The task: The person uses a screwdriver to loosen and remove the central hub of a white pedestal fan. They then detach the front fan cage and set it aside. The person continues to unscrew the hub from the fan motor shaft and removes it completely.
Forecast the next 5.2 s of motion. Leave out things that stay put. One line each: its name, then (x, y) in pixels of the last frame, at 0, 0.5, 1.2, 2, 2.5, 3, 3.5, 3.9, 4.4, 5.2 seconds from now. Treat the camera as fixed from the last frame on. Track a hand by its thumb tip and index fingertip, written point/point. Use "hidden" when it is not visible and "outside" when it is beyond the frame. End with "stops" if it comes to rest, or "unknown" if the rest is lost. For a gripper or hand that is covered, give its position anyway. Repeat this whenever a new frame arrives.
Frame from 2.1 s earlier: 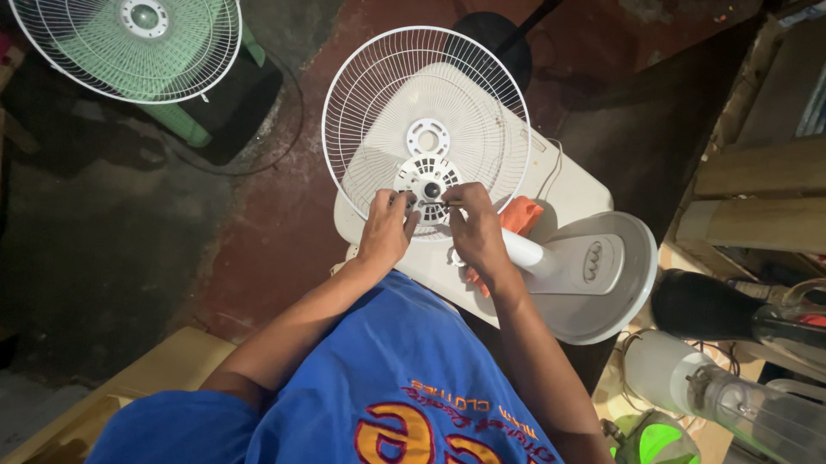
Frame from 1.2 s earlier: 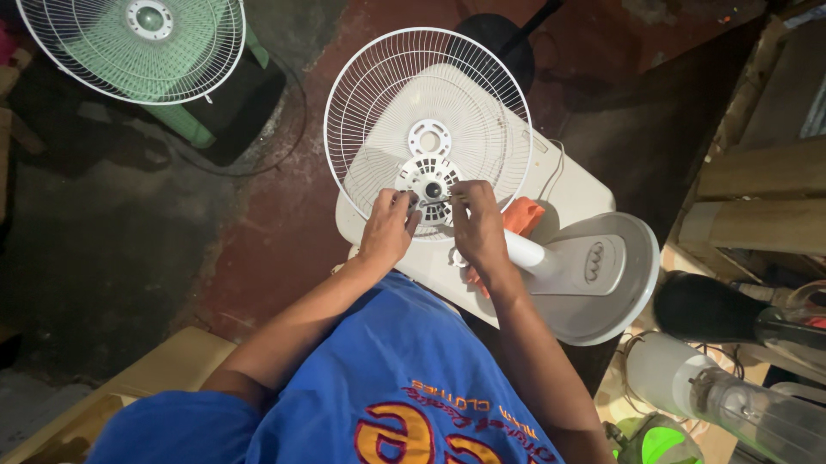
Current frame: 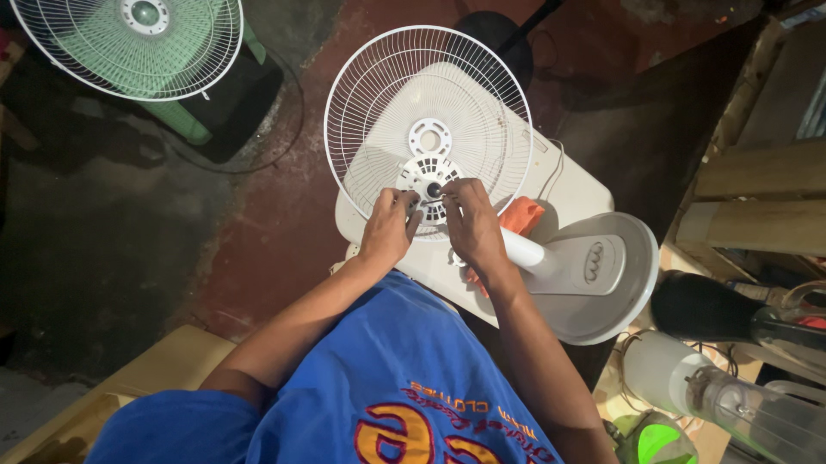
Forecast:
left hand: (420, 213)/(414, 197) (420, 213)/(416, 196) (422, 215)/(418, 198) (420, 214)/(415, 197) (420, 213)/(415, 195) (420, 213)/(414, 196) (414, 215)/(418, 202) (409, 217)/(415, 211) (403, 215)/(414, 198) (411, 213)/(416, 199)
right hand: (446, 201)/(445, 190) (447, 201)/(447, 191) (445, 202)/(445, 193) (444, 206)/(441, 195) (448, 210)/(445, 200) (449, 196)/(450, 185) (462, 191)/(463, 182) (459, 203)/(460, 196) (456, 195)/(458, 185) (449, 199)/(446, 190)

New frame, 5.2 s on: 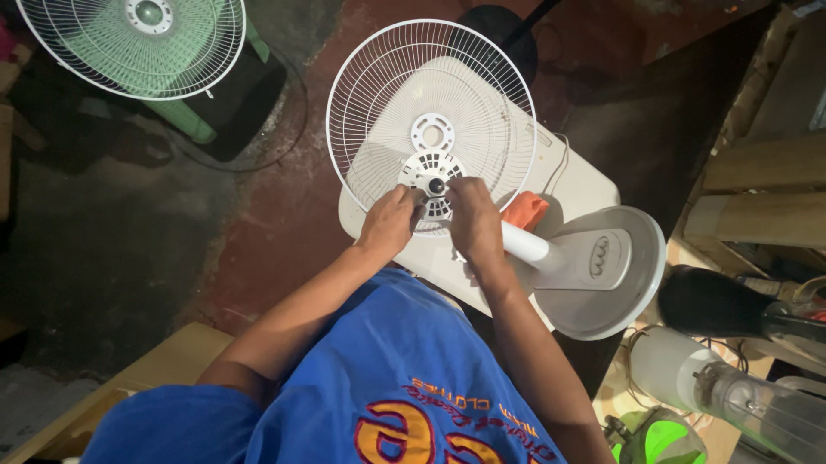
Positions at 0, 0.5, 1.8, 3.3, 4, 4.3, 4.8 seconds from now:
yellow and black screwdriver: (450, 193) (458, 193) (461, 192) (461, 197) (500, 224) (518, 251) (509, 267)
left hand: (415, 210)/(421, 196) (409, 213)/(421, 199) (412, 211)/(419, 200) (410, 212)/(418, 202) (453, 249)/(449, 243) (458, 262)/(457, 259) (461, 262)/(464, 253)
right hand: (452, 195)/(450, 186) (464, 188)/(467, 181) (467, 183)/(465, 178) (470, 190)/(468, 186) (518, 219)/(515, 217) (534, 248)/(532, 247) (515, 263)/(514, 261)

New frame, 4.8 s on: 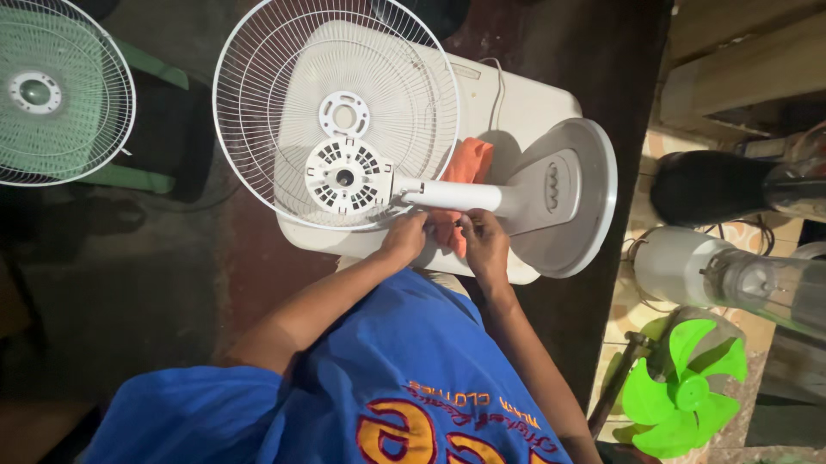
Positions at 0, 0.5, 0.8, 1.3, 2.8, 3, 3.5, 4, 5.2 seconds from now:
yellow and black screwdriver: (461, 223) (453, 207) (393, 181) (351, 181) (350, 183) (349, 182) (357, 182) (341, 185) (351, 182)
left hand: (423, 231)/(426, 221) (423, 219)/(421, 214) (365, 202)/(362, 185) (349, 212)/(352, 194) (349, 215)/(353, 194) (348, 216)/(353, 193) (354, 214)/(358, 201) (352, 214)/(352, 196) (352, 206)/(339, 204)
right hand: (463, 217)/(465, 215) (463, 193)/(466, 186) (398, 172)/(404, 159) (349, 175)/(354, 163) (353, 181)/(350, 171) (354, 182)/(348, 171) (359, 176)/(359, 165) (344, 190)/(330, 176) (368, 186)/(345, 176)

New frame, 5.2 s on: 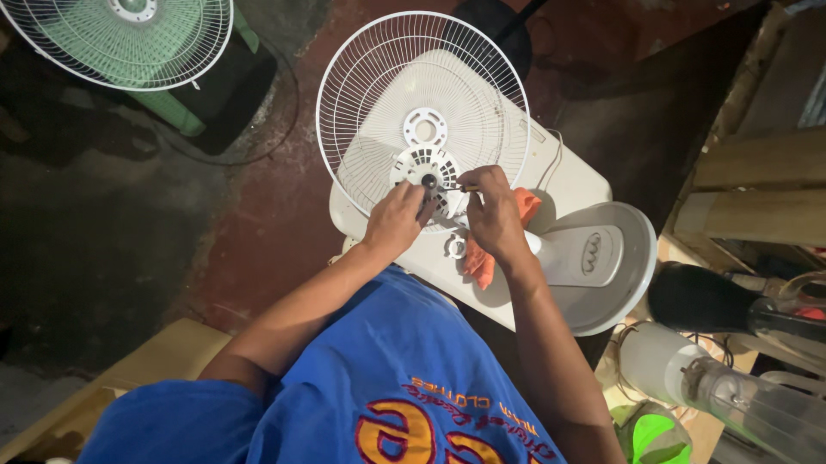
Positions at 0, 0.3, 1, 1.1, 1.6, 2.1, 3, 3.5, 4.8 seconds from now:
left hand: (433, 205)/(420, 198) (434, 209)/(421, 203) (431, 208)/(428, 197) (430, 209)/(426, 195) (430, 211)/(427, 197) (431, 211)/(428, 198) (428, 215)/(432, 195) (427, 215)/(432, 192) (441, 203)/(437, 197)

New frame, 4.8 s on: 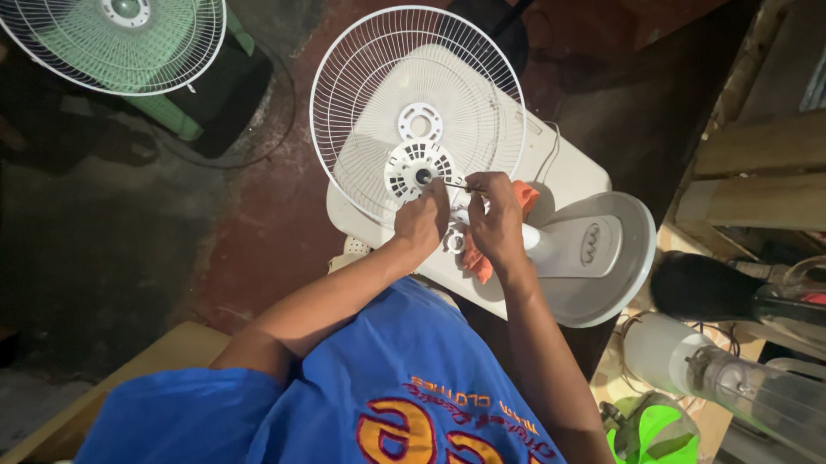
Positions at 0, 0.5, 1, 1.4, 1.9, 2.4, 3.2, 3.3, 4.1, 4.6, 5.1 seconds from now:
yellow and black screwdriver: (470, 188) (472, 190) (472, 190) (467, 192) (449, 191) (461, 187) (470, 192) (470, 193) (494, 231) (488, 238) (487, 208)
left hand: (439, 201)/(435, 195) (441, 210)/(433, 184) (441, 209)/(441, 198) (438, 214)/(431, 204) (430, 221)/(420, 187) (427, 223)/(424, 189) (430, 205)/(428, 201) (430, 205)/(427, 200) (440, 238)/(439, 239) (442, 229)/(445, 227) (401, 216)/(401, 216)
right hand: (476, 194)/(471, 181) (478, 194)/(476, 184) (477, 194)/(475, 184) (473, 196)/(470, 186) (454, 200)/(445, 186) (465, 184)/(466, 176) (474, 190)/(476, 183) (474, 191)/(475, 184) (499, 229)/(503, 226) (490, 235)/(496, 232) (509, 207)/(505, 202)

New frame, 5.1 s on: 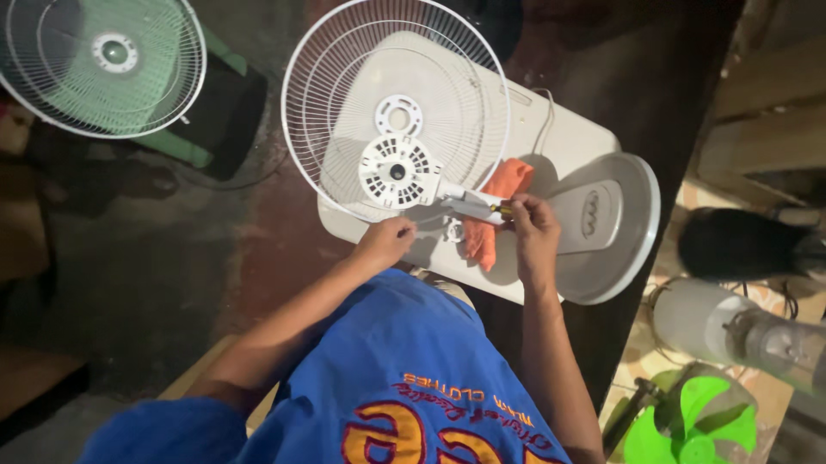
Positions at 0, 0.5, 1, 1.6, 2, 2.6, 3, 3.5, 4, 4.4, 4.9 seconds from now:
yellow and black screwdriver: (494, 209) (448, 241) (484, 214) (440, 159) (415, 153) stops
white fan body with motor and base: (516, 214) (516, 214) (516, 214) (516, 214) (516, 214) (484, 208) (477, 207) (476, 208) (479, 198) (464, 200) (465, 203)
left hand: (413, 232)/(414, 232) (414, 237)/(413, 235) (407, 233)/(408, 219) (435, 223)/(437, 208) (340, 171)/(340, 175) (357, 158)/(349, 138) (365, 159)/(349, 138) (370, 162)/(351, 138) (361, 194)/(360, 195) (367, 190)/(351, 188) (358, 194)/(342, 189)
right hand: (517, 203)/(512, 199) (454, 248)/(455, 235) (497, 219)/(498, 215) (446, 159)/(446, 155) (438, 161)/(437, 157) (404, 168)/(423, 156) (401, 166)/(423, 163) (400, 168)/(422, 168) (395, 131)/(396, 120) (387, 141)/(390, 133) (400, 135)/(405, 128)

